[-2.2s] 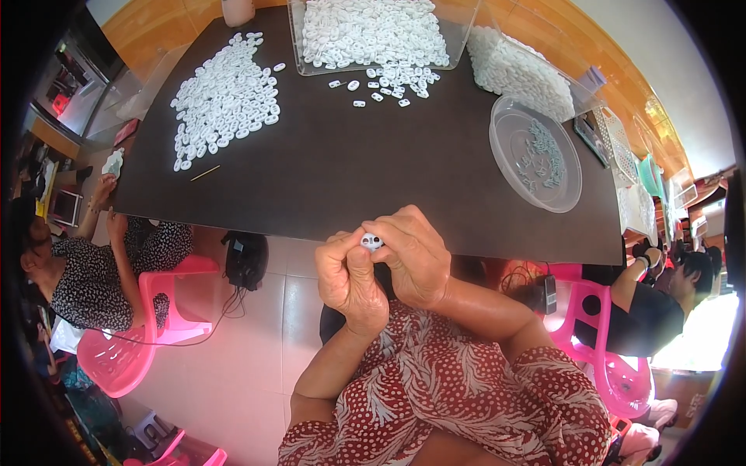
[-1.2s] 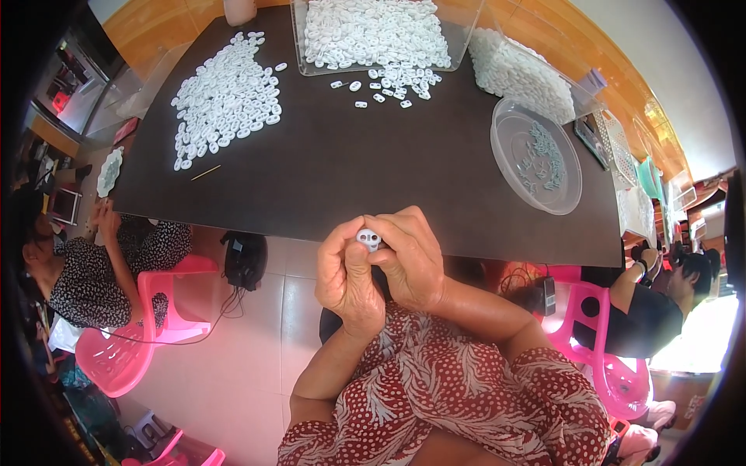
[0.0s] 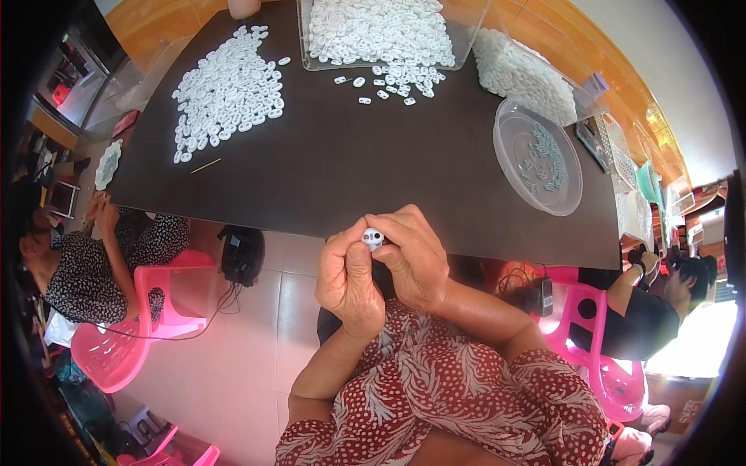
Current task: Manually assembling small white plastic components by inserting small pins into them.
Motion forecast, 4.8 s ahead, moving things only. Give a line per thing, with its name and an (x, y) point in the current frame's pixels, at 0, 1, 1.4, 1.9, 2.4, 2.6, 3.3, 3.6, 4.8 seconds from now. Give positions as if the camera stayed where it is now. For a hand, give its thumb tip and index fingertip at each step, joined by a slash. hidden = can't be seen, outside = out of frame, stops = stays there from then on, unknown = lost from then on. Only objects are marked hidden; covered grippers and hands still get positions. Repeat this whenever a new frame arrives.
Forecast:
white two-hole cord lock: (373, 239) (374, 250) (374, 248) (373, 247) (371, 235) (369, 237) (371, 228) (434, 191) hidden
left hand: (356, 246)/(360, 228) (364, 260)/(363, 241) (364, 256)/(366, 242) (363, 254)/(366, 242) (360, 239)/(365, 230) (356, 239)/(362, 226) (357, 228)/(355, 206) (384, 223)/(380, 201) (356, 119)/(358, 117)
right hand: (369, 251)/(376, 219) (373, 257)/(377, 234) (375, 254)/(378, 233) (373, 251)/(378, 233) (372, 237)/(374, 223) (368, 243)/(371, 220) (382, 237)/(379, 216) (446, 195)/(444, 185) (390, 78)/(387, 75)

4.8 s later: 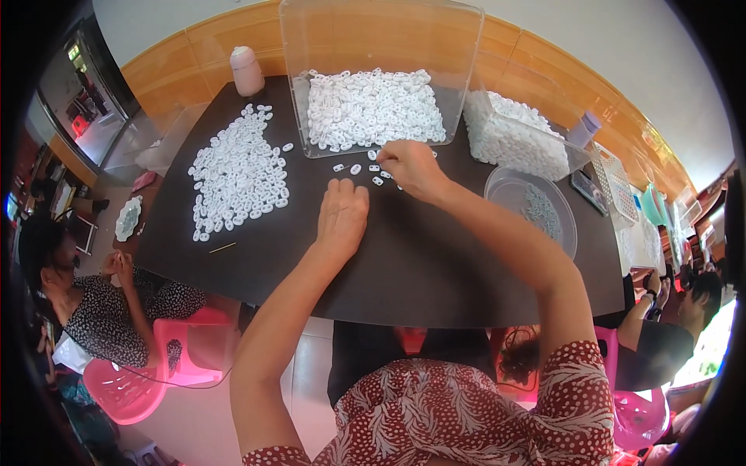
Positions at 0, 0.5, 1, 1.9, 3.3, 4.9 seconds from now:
white plastic cord lock insert: hidden hidden (335, 256) (364, 294) (362, 293) (352, 278)
white oval cord lock shell: (356, 169) hidden hidden hidden hidden (362, 250)
small metal spring pin: hidden hidden hidden (370, 291) (366, 288) (353, 269)
left hand: (356, 204)/(358, 202) (349, 236)/(346, 236) (327, 249)/(332, 251) (360, 290)/(363, 287) (360, 291)/(362, 288) (350, 277)/(344, 264)
right hand: (385, 162)/(382, 159) (350, 163)/(351, 162) (355, 208)/(357, 205) (376, 291)/(372, 280) (372, 287)/(372, 284) (369, 247)/(364, 242)

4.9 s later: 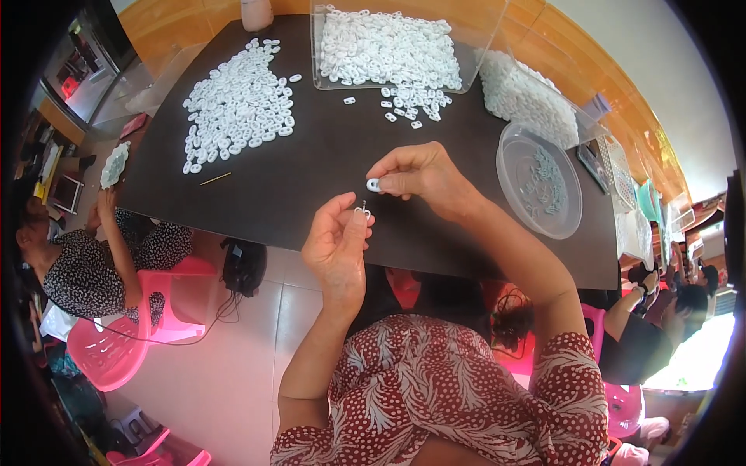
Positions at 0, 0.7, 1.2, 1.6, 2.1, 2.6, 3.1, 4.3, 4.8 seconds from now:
white plastic cord lock insert: (362, 213) (371, 226) (372, 228) (374, 231) (376, 234) (378, 237) (374, 245) (377, 260) (373, 260)
white oval cord lock shell: (374, 185) (370, 208) (371, 214) (371, 221) (373, 222) (377, 228) (373, 239) (377, 255) (373, 255)
small metal spring pin: (364, 205) (372, 219) (373, 224) hidden hidden hidden hidden hidden hidden
left hand: (360, 212)/(353, 199) (371, 224)/(361, 205) (372, 230)/(360, 209) (371, 230)/(362, 210) (370, 228)/(366, 209) (367, 233)/(367, 216) (364, 248)/(363, 225) (367, 266)/(368, 250) (354, 266)/(358, 247)
right hand: (381, 183)/(376, 177) (377, 208)/(370, 203) (382, 212)/(375, 209) (382, 220)/(375, 218) (382, 231)/(379, 220) (385, 243)/(379, 221) (379, 250)/(377, 227) (372, 266)/(384, 240) (364, 268)/(376, 242)

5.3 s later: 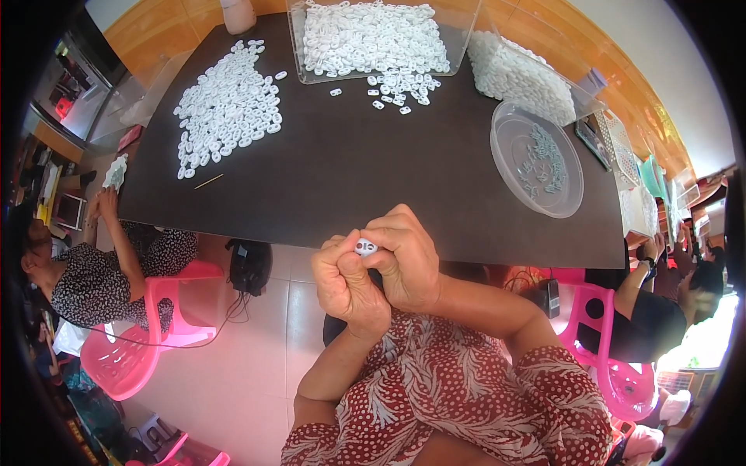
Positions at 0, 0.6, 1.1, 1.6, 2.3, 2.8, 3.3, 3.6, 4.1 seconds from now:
white plastic cord lock insert: (365, 250) (368, 245) (484, 125) hidden hidden hidden hidden hidden hidden
white oval cord lock shell: (365, 247) (369, 242) (484, 122) hidden hidden hidden hidden hidden hidden
bunch of white plastic pieces: hidden hidden hidden hidden (367, 40) (381, 43) (385, 72) (381, 97) (388, 122)
left hand: (352, 258)/(358, 240) (351, 247)/(361, 236) (438, 280)/(461, 274) outside/(592, 457) (363, 82)/(345, 57) (360, 62)/(343, 39) (370, 66)/(361, 51) (376, 76)/(368, 62) (375, 93)/(367, 76)
right hand: (355, 259)/(369, 234) (362, 252)/(374, 229) (494, 127)/(496, 116) (552, 48)/(553, 41) (427, 54)/(430, 39) (396, 43)/(409, 26) (381, 59)/(387, 47) (377, 71)/(376, 56) (382, 90)/(383, 73)

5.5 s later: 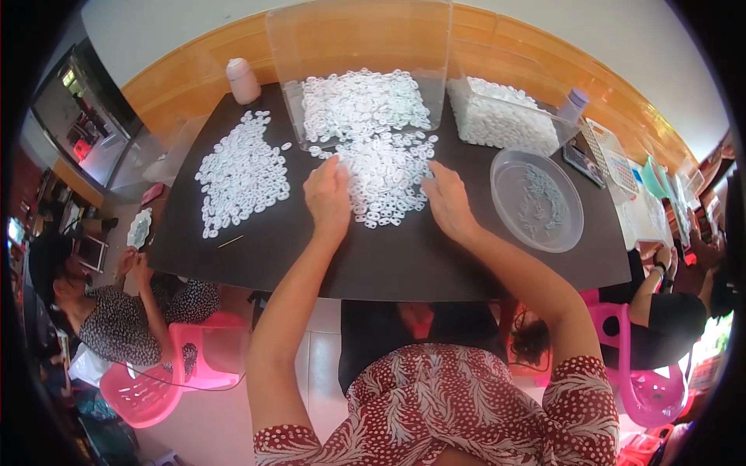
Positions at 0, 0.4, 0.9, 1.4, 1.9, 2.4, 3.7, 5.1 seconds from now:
white plastic cord lock insert: hidden hidden hidden hidden hidden hidden (407, 247) (415, 263)
left hand: (340, 173)/(334, 160) (324, 194)/(318, 179) (351, 223)/(351, 206) (371, 237)/(374, 228) (379, 244)/(380, 235) (392, 248)/(392, 239) (401, 244)/(403, 240) (413, 256)/(411, 257)
right hand: (426, 181)/(431, 164) (422, 138)/(428, 138) (406, 155)/(405, 150) (432, 206)/(429, 198) (429, 217)/(427, 208) (425, 219)/(432, 217) (543, 228)/(541, 226) (512, 210)/(512, 209)

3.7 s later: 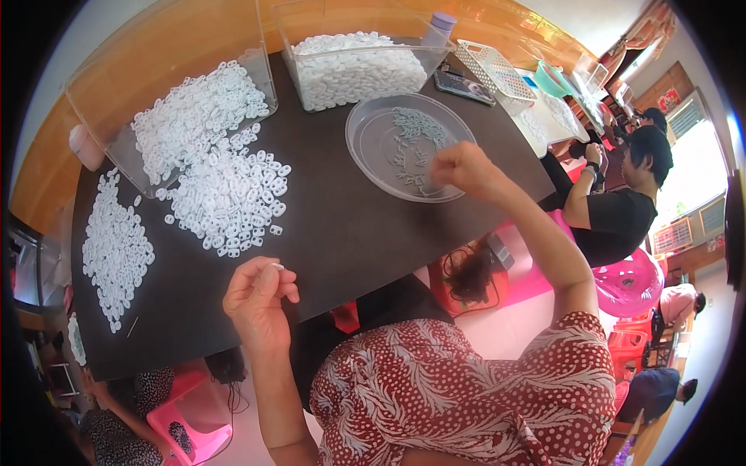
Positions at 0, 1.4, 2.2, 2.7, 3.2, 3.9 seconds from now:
white plastic cord lock insert: (277, 267) (294, 279) stops
left hand: (269, 266)/(271, 261) (288, 274)/(288, 274) (284, 280)/(286, 279) unknown
right hand: (435, 177)/(432, 175) (393, 167)/(393, 166) (415, 165)/(419, 166) (414, 165)/(417, 164) (417, 166)/(415, 164) (414, 156)/(416, 156)

